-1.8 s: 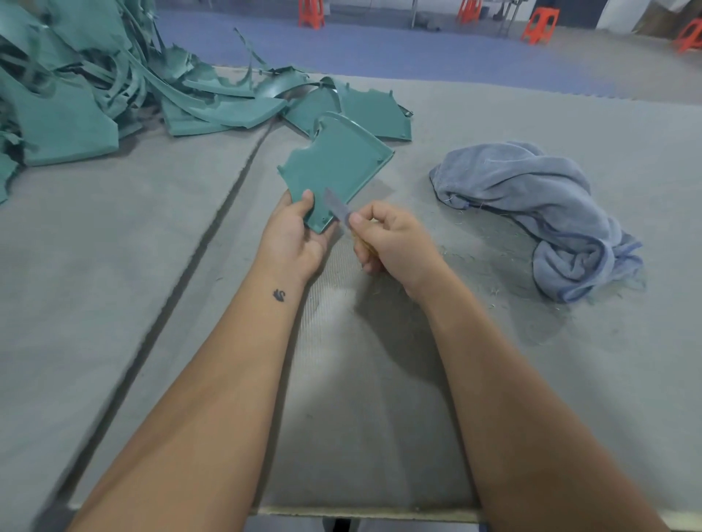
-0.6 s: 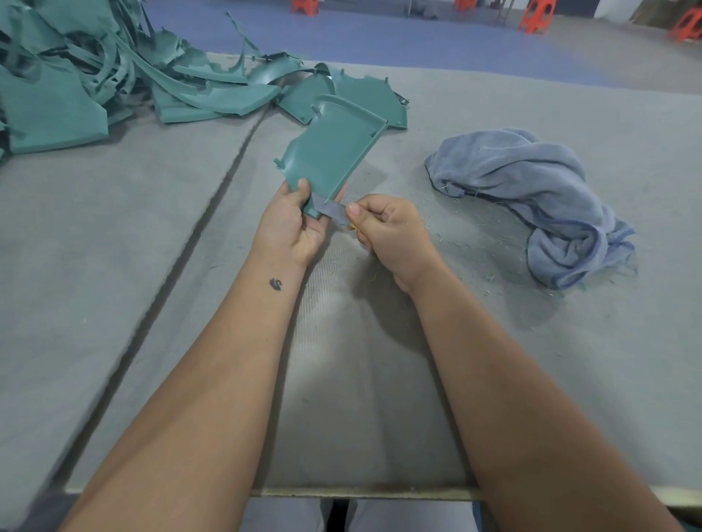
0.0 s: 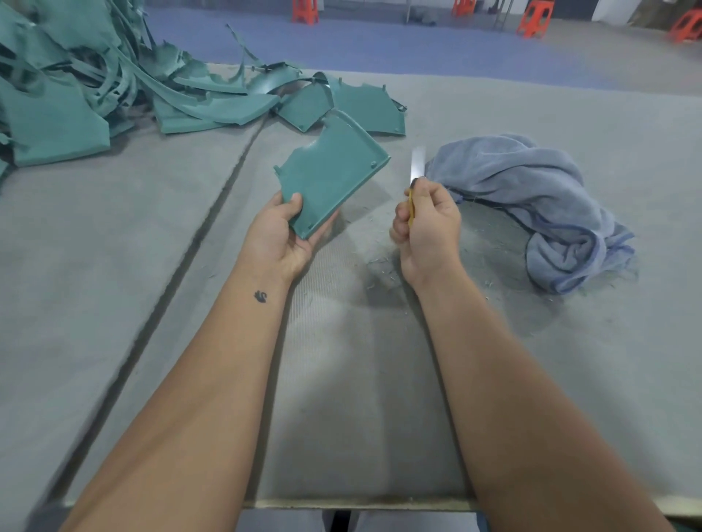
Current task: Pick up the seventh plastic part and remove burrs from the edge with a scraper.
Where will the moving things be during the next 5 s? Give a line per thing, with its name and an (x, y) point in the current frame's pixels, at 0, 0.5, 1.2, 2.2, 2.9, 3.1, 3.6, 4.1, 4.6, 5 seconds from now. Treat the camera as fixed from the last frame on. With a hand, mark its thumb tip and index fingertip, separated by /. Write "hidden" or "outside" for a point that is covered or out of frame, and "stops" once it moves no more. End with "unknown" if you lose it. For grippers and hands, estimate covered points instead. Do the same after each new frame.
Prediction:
green plastic part with curved arm: (329, 173) (331, 177) (328, 176) (326, 172) (325, 170) (327, 164) (321, 154) (319, 150) (325, 155) (321, 202)
yellow-handled scraper knife: (414, 186) (400, 193) (385, 195) (386, 191) (346, 224) (382, 196) (372, 204) (367, 207) (441, 182) (432, 174)
left hand: (301, 200)/(307, 181) (306, 203)/(312, 180) (302, 201)/(309, 181) (300, 198)/(306, 179) (297, 198)/(304, 177) (303, 194)/(304, 169) (298, 185)/(299, 161) (298, 187)/(296, 160) (295, 186)/(298, 159) (283, 190)/(280, 175)
right hand: (417, 183)/(408, 193) (406, 181)/(399, 192) (381, 201)/(378, 211) (384, 193)/(380, 204) (347, 227)/(349, 239) (384, 196)/(382, 211) (373, 205)/(374, 223) (368, 211)/(367, 226) (426, 178)/(429, 180) (422, 172)/(421, 165)

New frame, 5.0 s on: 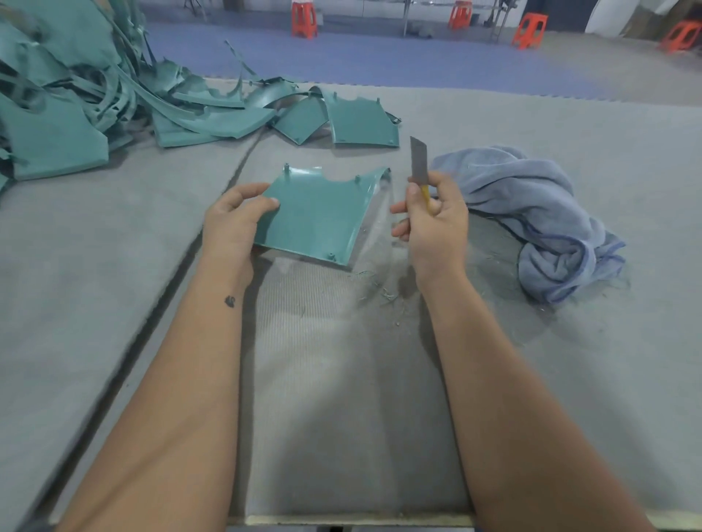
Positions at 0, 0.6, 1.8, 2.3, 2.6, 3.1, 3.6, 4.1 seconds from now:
green plastic part with curved arm: (315, 214) (304, 186) (305, 192) (307, 193) (306, 195) (311, 193) stops
yellow-handled scraper knife: (422, 186) (376, 193) (359, 216) (350, 228) (357, 220) (380, 204) (354, 220) (402, 199)
left hand: (277, 203)/(274, 189) (311, 202)/(314, 196) (320, 209)/(320, 204) (317, 206)/(320, 205) (319, 210)/(322, 207) stops
right hand: (413, 185)/(411, 178) (356, 206)/(358, 201) (361, 206)/(358, 231) (352, 212)/(351, 238) (361, 205)/(360, 232) (382, 194)/(374, 216) (359, 206)/(358, 232) (407, 195)/(394, 208)

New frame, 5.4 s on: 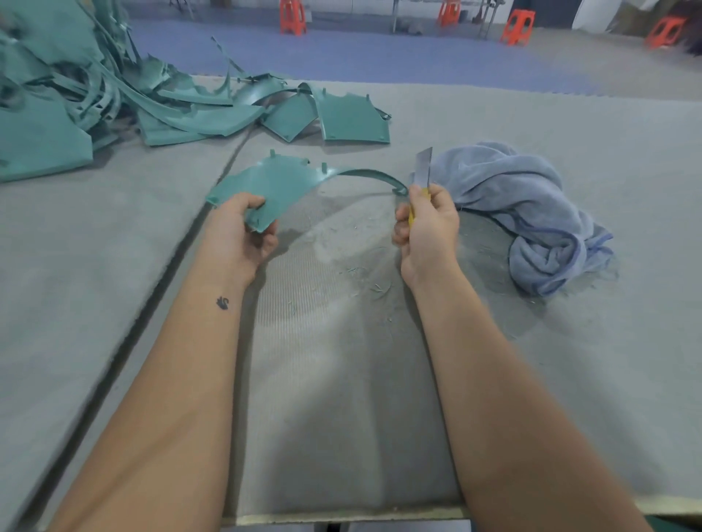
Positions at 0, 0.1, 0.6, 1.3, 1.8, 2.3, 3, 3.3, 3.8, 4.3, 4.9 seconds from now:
green plastic part with curved arm: (274, 184) (270, 191) (255, 202) (277, 213) (276, 210) (280, 213) (285, 219) (284, 218) (284, 216) (303, 209) (306, 205)
yellow-handled scraper knife: (418, 192) (417, 192) (407, 195) (422, 203) (419, 203) (413, 202) (366, 208) (363, 209) (369, 206) (398, 189) (359, 193)
left hand: (263, 203)/(263, 199) (253, 212)/(225, 206) (282, 203)/(287, 162) (327, 206)/(307, 205) (326, 202)/(309, 200) (332, 204)/(314, 197) (341, 208)/(324, 201) (341, 207)/(324, 199) (341, 206)/(324, 197) (324, 214)/(325, 186) (321, 196)/(322, 181)
right hand: (411, 192)/(414, 198) (415, 190)/(403, 196) (412, 199)/(401, 203) (431, 203)/(427, 221) (419, 204)/(424, 221) (422, 201)/(421, 224) (375, 205)/(379, 230) (374, 204)/(375, 230) (376, 202)/(377, 227) (389, 197)/(390, 201) (360, 193)/(359, 210)

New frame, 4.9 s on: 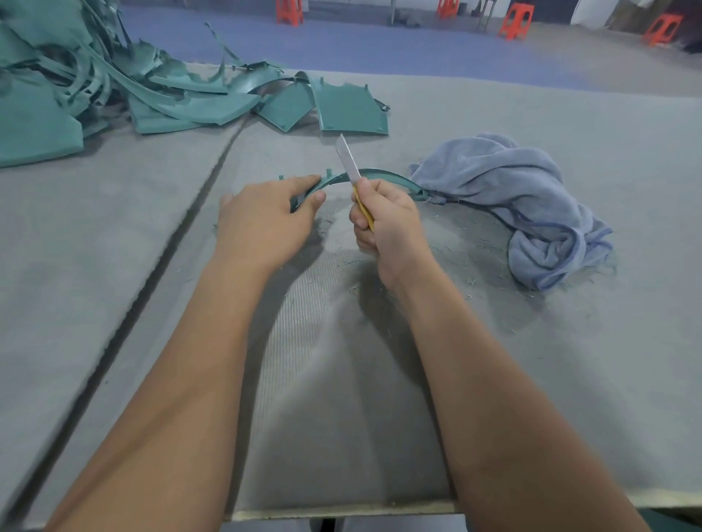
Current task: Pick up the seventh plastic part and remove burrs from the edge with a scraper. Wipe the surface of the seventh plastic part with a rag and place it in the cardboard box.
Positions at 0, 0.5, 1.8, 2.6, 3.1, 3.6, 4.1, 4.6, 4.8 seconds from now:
green plastic part with curved arm: (303, 195) (306, 197) (301, 201) (293, 194) (290, 189) (262, 145) (303, 206) (300, 214) (298, 203)
yellow-handled scraper knife: (356, 183) (351, 195) (373, 193) (404, 191) (379, 238) stops
blue-gray rag: (518, 199) (518, 199) (518, 199) (518, 199) (518, 199) (515, 190) (475, 201) (453, 192) (446, 189)
left hand: (318, 186)/(318, 171) (317, 188)/(321, 173) (312, 195)/(317, 177) (304, 189)/(308, 171) (303, 181)/(304, 167) (224, 119)/(234, 118) (259, 186)/(270, 179) (261, 194)/(267, 190) (260, 187)/(257, 179)
right hand: (357, 183)/(356, 200) (360, 192)/(357, 209) (377, 195)/(373, 203) (402, 206)/(401, 207) (410, 205)/(414, 208) (516, 226)/(578, 193) (372, 209)/(384, 193) (464, 201)/(472, 199) (468, 134)/(437, 144)

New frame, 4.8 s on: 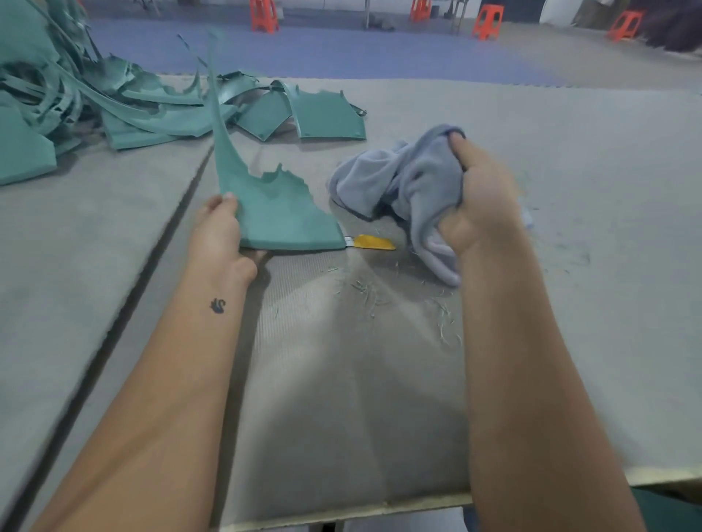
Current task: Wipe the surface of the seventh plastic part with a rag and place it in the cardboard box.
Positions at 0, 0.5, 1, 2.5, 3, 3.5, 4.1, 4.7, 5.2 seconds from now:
green plastic part with curved arm: (280, 212) (267, 219) (266, 235) (301, 244) (297, 245) (292, 196) (310, 209) (305, 161) (355, 177)
blue-gray rag: (422, 192) (407, 209) (399, 210) (422, 209) (418, 208) (411, 195) (431, 206) (420, 210) (447, 206)
left hand: (241, 198)/(237, 191) (251, 195)/(277, 192) (243, 198)/(277, 198) (283, 188)/(316, 193) (280, 191)/(310, 195) (243, 177)/(271, 170) (274, 179)/(304, 177) (298, 195)/(322, 193) (269, 201)/(290, 206)
right hand: (440, 138)/(411, 148) (276, 233)/(265, 208) (269, 227)/(253, 221) (338, 186)/(351, 210) (326, 192)/(350, 217) (377, 145)/(380, 143) (376, 170)/(371, 205) (326, 187)/(339, 186) (433, 168)/(413, 168)

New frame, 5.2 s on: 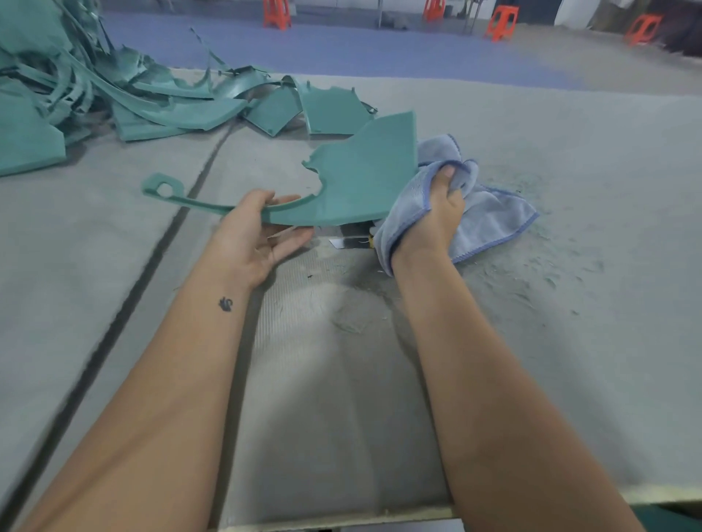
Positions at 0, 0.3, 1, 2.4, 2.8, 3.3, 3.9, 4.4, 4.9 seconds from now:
green plastic part with curved arm: (364, 173) (371, 157) (342, 158) (331, 135) (341, 143) (298, 127) (195, 146) (312, 141) (311, 140)
blue-gray rag: (458, 206) (437, 203) (448, 205) (443, 202) (444, 203) (434, 208) (400, 213) (432, 212) (423, 212)
left hand: (276, 196)/(297, 202) (304, 186)/(327, 193) (301, 196)/(308, 186) (299, 186)/(314, 175) (352, 251)/(377, 214) (299, 173)/(315, 178) (228, 201)/(213, 199) (314, 186)/(321, 185) (325, 198)/(319, 183)
right hand: (445, 167)/(425, 166) (375, 171)/(389, 170) (423, 157)/(420, 149) (404, 165)/(387, 182) (370, 178)/(369, 197) (344, 178)/(352, 198) (274, 264)/(308, 263) (388, 142)/(363, 149) (338, 167)/(352, 199)

